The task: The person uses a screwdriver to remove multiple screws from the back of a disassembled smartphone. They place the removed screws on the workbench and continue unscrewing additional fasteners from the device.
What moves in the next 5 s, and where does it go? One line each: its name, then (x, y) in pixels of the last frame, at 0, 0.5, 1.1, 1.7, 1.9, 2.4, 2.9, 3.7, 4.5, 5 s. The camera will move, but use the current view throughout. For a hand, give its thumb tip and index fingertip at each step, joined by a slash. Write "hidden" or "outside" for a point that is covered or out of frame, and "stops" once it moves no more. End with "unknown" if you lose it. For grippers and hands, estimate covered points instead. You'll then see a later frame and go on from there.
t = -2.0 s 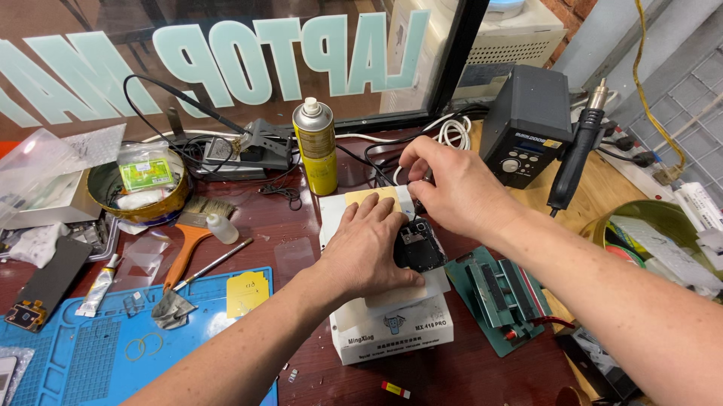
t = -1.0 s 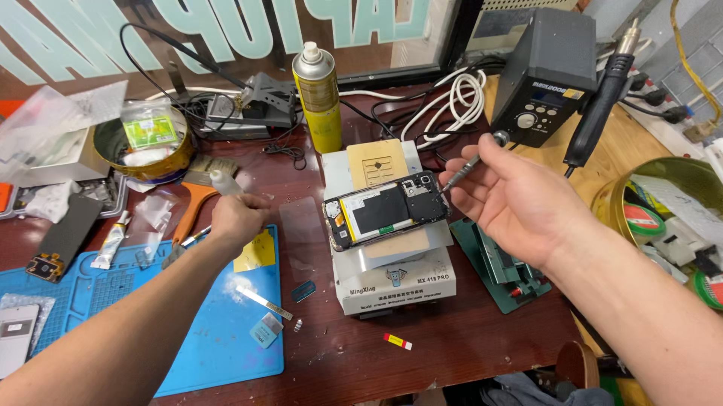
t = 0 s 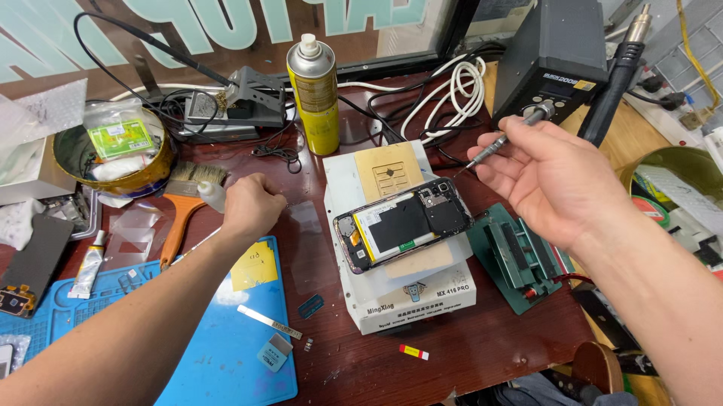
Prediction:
silver precision screwdriver: (503, 141) (520, 152) (577, 125) (578, 136) (539, 150) (516, 172) (515, 175) (499, 186) stops
left hand: (277, 197)/(272, 197) (268, 197)/(269, 188) (447, 190)/(446, 171) (452, 200)/(449, 181) (461, 211)/(467, 173) (440, 228)/(479, 177) (446, 228)/(476, 179) (462, 267)/(449, 233) (454, 269)/(451, 228) (451, 269)/(452, 229)
right hand: (514, 118)/(510, 127) (521, 145)/(546, 100) (582, 129)/(634, 36) (569, 146)/(618, 45) (534, 153)/(556, 85) (508, 175)/(520, 127) (507, 181)/(517, 132) (483, 180)/(495, 158) (496, 178)/(475, 151) (488, 179)/(474, 153)

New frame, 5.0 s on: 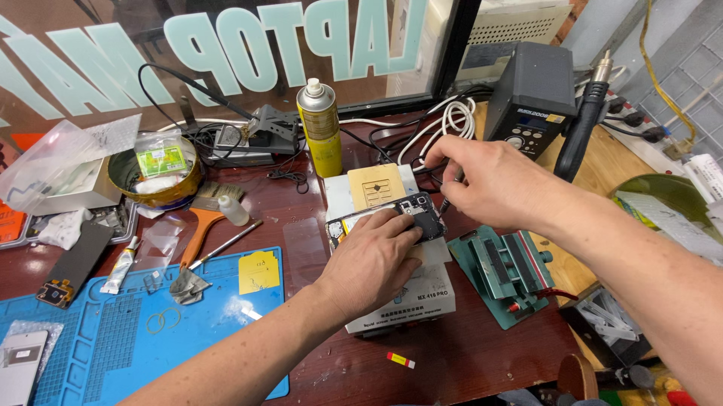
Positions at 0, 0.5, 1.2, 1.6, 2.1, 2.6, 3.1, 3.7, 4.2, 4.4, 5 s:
silver precision screwdriver: (452, 191) (453, 191) (497, 252) (509, 256) (483, 242) (459, 229) (461, 209) (426, 171) (425, 170) (424, 171) (433, 158)
opened black smartphone: (385, 226) (386, 225) (394, 223) (398, 220) (387, 210) (398, 227) (390, 222) stops
translucent white pad: (393, 246) (393, 246) (400, 242) (403, 239) (396, 219) (387, 221) (380, 222) stops
left hand: (416, 265)/(418, 231) (414, 264)/(416, 234) (399, 253)/(381, 214) (403, 247)/(382, 207) (411, 220)/(361, 207) (428, 218)/(370, 196) (376, 199)/(332, 192) (284, 219)/(284, 214) (277, 221)/(282, 218) (280, 223)/(282, 216) (276, 224)/(272, 226)
right hand: (440, 183)/(431, 163) (440, 184)/(439, 162) (446, 215)/(441, 216) (446, 231)/(443, 231) (406, 164)/(405, 159) (412, 184)/(409, 181) (437, 176)/(429, 170) (451, 135)/(439, 141) (454, 136)/(442, 142) (452, 138)/(440, 143) (448, 132)/(444, 130)

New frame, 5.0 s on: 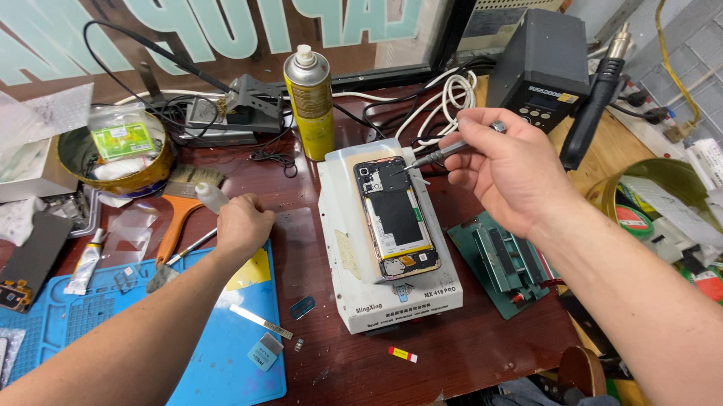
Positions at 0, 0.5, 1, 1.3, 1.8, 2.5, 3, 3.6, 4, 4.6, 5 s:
silver precision screwdriver: (450, 150) (444, 155) (468, 171) (464, 188) (418, 238) (409, 239) (409, 245) (418, 204) (419, 188) (422, 181) (458, 176)
left hand: (267, 215)/(261, 217) (351, 212)/(354, 197) (361, 222)/(365, 207) (373, 234)/(372, 218) (369, 277)/(397, 241) (393, 270)/(355, 228) (396, 272)/(359, 227) (299, 230)/(300, 231) (277, 209)/(275, 204) (271, 207)/(268, 203) (308, 202)/(312, 188)
right hand: (469, 121)/(462, 118) (446, 135)/(444, 102) (474, 151)/(466, 117) (463, 169)/(461, 139) (411, 235)/(404, 213) (411, 236)/(406, 208) (411, 241)/(415, 217) (411, 207)/(411, 180) (412, 184)/(414, 169) (420, 175)/(424, 158) (463, 173)/(460, 131)

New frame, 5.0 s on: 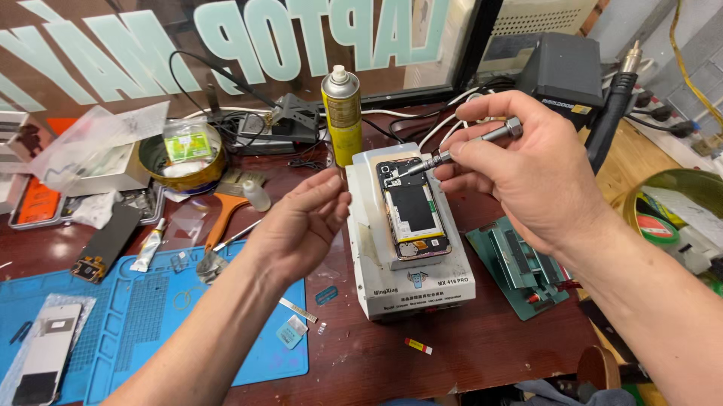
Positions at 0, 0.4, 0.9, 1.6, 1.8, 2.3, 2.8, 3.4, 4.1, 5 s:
silver precision screwdriver: (456, 151) (473, 171) (470, 192) (417, 221) (412, 224) (405, 219) (397, 228) (389, 217) (388, 213) (447, 189)
left hand: (332, 183)/(336, 174) (365, 206)/(375, 189) (382, 222)/(383, 207) (370, 270)/(407, 211) (369, 269)/(402, 213) (378, 268)/(384, 212) (405, 259)/(395, 227) (406, 257)/(396, 230) (397, 258)/(385, 227) (317, 198)/(313, 195)
right hand: (459, 146)/(459, 114) (485, 164)/(475, 120) (460, 188)/(461, 156) (418, 221)/(405, 196) (415, 225)/(397, 204) (400, 228)/(414, 204) (399, 230)/(376, 202) (378, 227)/(384, 199) (387, 219)/(379, 191) (436, 177)/(444, 158)

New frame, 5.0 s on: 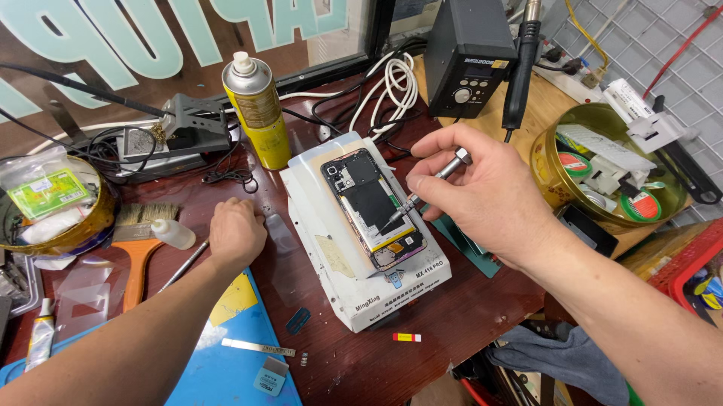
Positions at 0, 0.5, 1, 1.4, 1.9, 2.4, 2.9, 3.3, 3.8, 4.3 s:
silver precision screwdriver: (427, 189) (429, 160) (452, 174) (471, 182) (477, 187) (403, 219) (398, 228) (392, 233) (381, 229) (382, 232)
left hand: (260, 216)/(254, 214) (300, 208)/(289, 197) (344, 228)/(349, 216) (365, 238)/(367, 226) (369, 239)/(373, 231) (355, 269)/(380, 220) (353, 282)/(376, 224) (370, 266)/(345, 220) (393, 265)/(371, 224) (393, 271)/(372, 230)
right hand: (414, 180)/(414, 156) (424, 146)/(423, 116) (458, 154)/(442, 113) (475, 172)/(458, 129) (476, 176)/(459, 130) (395, 218)/(377, 195) (386, 228)/(369, 204) (382, 241)/(359, 212) (377, 228)/(364, 202) (382, 239)/(345, 207)

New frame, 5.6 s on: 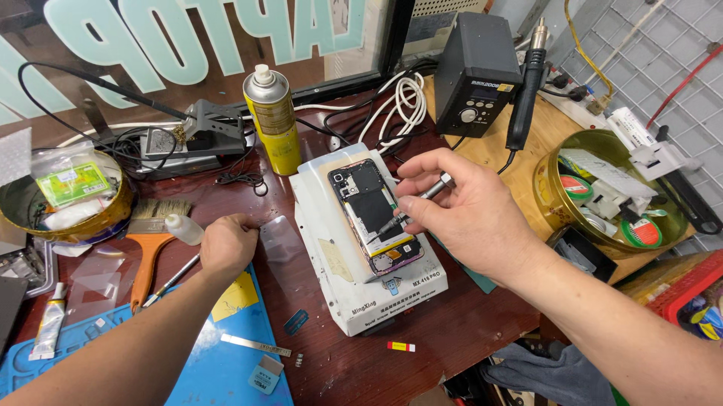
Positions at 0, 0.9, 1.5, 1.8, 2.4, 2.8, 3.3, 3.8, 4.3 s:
silver precision screwdriver: (412, 206) (451, 145) (482, 160) (481, 167) (439, 198) (431, 209) (434, 221) (425, 217) (428, 218)
left hand: (251, 230)/(255, 223) (321, 201)/(325, 192) (361, 211)/(359, 201) (387, 216)/(380, 207) (382, 254)/(410, 207) (378, 266)/(404, 218) (382, 269)/(402, 220) (408, 290)/(398, 245) (399, 284)/(399, 249)
right hand: (404, 202)/(400, 176) (460, 127)/(450, 85) (482, 147)/(474, 105) (476, 167)/(464, 127) (431, 198)/(421, 175) (419, 213)/(410, 192) (424, 226)/(405, 197) (408, 222)/(404, 195) (411, 220)/(405, 190)

